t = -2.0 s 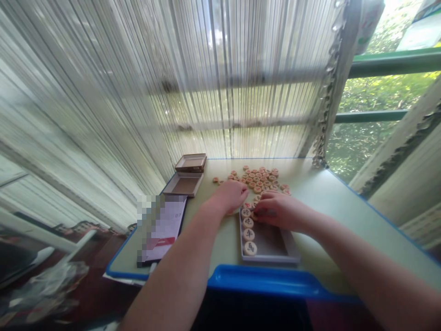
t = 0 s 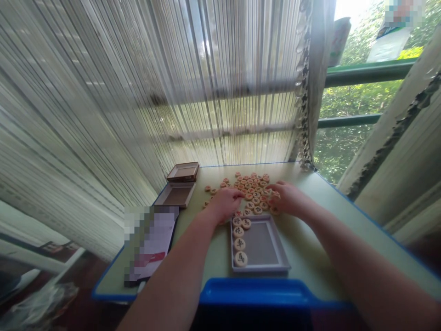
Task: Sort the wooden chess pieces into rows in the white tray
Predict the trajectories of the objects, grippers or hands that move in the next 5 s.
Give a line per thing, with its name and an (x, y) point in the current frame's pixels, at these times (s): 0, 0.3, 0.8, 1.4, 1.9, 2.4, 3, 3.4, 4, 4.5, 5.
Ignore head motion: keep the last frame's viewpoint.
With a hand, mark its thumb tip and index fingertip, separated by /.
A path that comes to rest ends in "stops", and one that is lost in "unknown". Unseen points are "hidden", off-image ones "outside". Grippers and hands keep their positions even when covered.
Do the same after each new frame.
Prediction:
left hand: (239, 199)/(246, 199) (237, 206)/(249, 209) (244, 207)/(250, 210) (242, 200)/(242, 201) (243, 201)/(244, 200) (250, 205)/(248, 202) (254, 206)/(252, 202) (247, 194)/(244, 191) (219, 188)/(219, 189) (225, 189)/(230, 189) (203, 190)/(213, 185)
right hand: (272, 197)/(265, 191) (270, 196)/(264, 195) (262, 203)/(257, 202) (259, 208)/(256, 208) (263, 202)/(259, 202) (270, 207)/(267, 207) (265, 207)/(264, 205) (263, 194)/(262, 190) (237, 184)/(234, 184) (235, 185)/(230, 185) (236, 188)/(232, 187)

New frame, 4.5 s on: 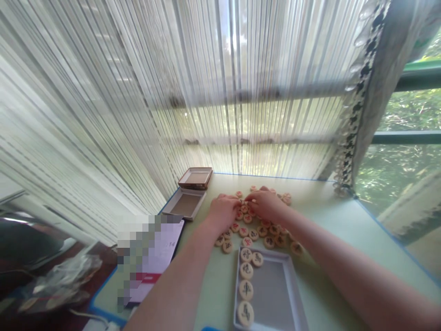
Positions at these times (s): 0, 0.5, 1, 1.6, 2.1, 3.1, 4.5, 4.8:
left hand: (237, 206)/(243, 205) (213, 204)/(225, 198) (211, 208)/(222, 201) (216, 217)/(220, 215) (216, 226)/(219, 207) (256, 228)/(258, 223) (248, 216)/(258, 213) (255, 218)/(259, 215)
right hand: (249, 202)/(244, 200) (250, 206)/(246, 203) (248, 207)/(246, 206) (245, 215)/(241, 215) (243, 229)/(236, 229) (290, 231)/(285, 229) (297, 220)/(291, 211) (299, 220)/(295, 218)

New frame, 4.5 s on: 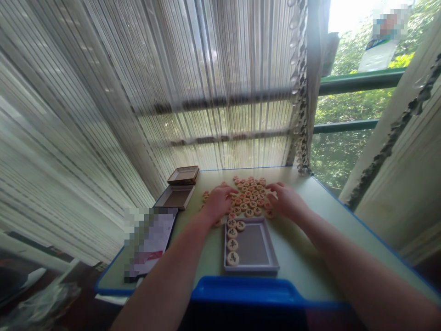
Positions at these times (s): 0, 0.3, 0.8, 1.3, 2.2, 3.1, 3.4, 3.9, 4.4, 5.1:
round wooden chess piece: hidden hidden hidden hidden (248, 192) (246, 215) (242, 220) stops
left hand: (231, 197)/(239, 194) (236, 197)/(239, 195) (238, 196)/(239, 195) (240, 197)/(242, 196) (246, 195)/(248, 196) (235, 203)/(242, 203) (235, 209)/(242, 213) (235, 213)/(242, 218) (235, 216)/(241, 218) (240, 221)/(242, 220)
right hand: (269, 195)/(265, 190) (271, 195)/(269, 195) (257, 197)/(253, 194) (255, 199)/(253, 197) (248, 196)/(249, 193) (248, 219)/(245, 212) (245, 226)/(241, 219) (244, 228)/(241, 222) (250, 226)/(249, 227) (247, 228)/(248, 225)

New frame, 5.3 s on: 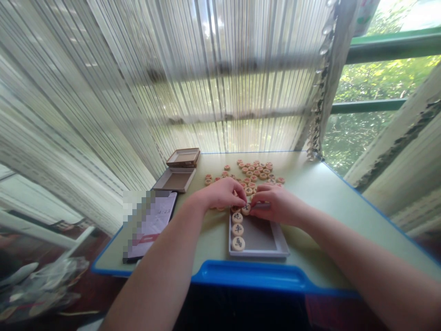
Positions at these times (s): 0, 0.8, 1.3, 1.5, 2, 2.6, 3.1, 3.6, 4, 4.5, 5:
round wooden chess piece: hidden hidden hidden hidden (227, 174) (239, 165) (259, 199) (250, 219) (249, 223) stops
left hand: (245, 206)/(246, 205) (238, 179)/(241, 176) (220, 171)/(223, 170) (219, 176)/(222, 177) (221, 177)/(223, 180) (237, 168)/(239, 169) (253, 200)/(254, 201) (240, 209)/(243, 209) (231, 208)/(237, 209) (229, 211)/(238, 213) (230, 213)/(239, 216)
right hand: (252, 212)/(252, 210) (266, 186)/(261, 183) (239, 175)/(235, 172) (230, 177)/(228, 175) (232, 176)/(228, 174) (240, 168)/(242, 167) (261, 208)/(260, 200) (253, 229)/(253, 222) (249, 229)/(252, 224) stops

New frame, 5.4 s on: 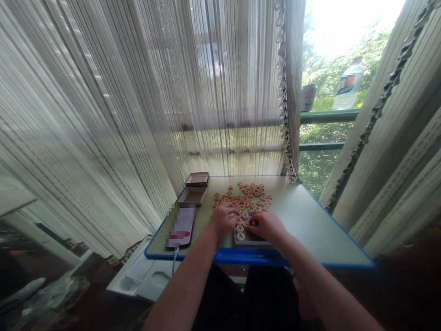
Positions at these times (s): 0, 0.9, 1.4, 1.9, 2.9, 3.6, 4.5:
left hand: (234, 216)/(240, 216) (228, 213)/(238, 215) (228, 213)/(237, 215) (230, 212)/(237, 216) (231, 203)/(236, 203) (224, 193)/(227, 193) (215, 199)/(219, 198)
right hand: (246, 226)/(249, 225) (247, 226)/(249, 223) (247, 225)/(251, 226) (247, 225)/(248, 221) (254, 200)/(253, 198) (231, 194)/(230, 193) (229, 197)/(226, 197)

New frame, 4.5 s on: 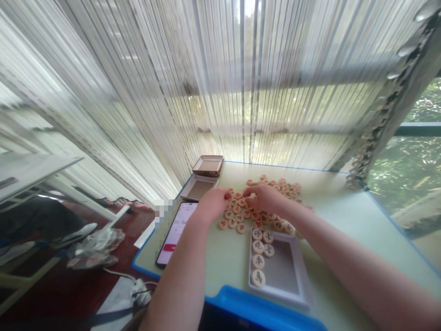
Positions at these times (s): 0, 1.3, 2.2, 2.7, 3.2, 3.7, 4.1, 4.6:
left hand: (227, 200)/(232, 199) (271, 208)/(275, 206) (270, 205)/(274, 206) (273, 207)/(277, 208) (277, 210)/(280, 210) (275, 211)/(278, 210) (255, 203)/(259, 200) (258, 202)/(262, 200)
right hand: (247, 200)/(242, 198) (290, 216)/(285, 212) (291, 213)/(285, 206) (300, 217)/(296, 215) (300, 229)/(295, 224) (301, 228)/(296, 222) (285, 214)/(283, 211) (282, 213)/(282, 211)

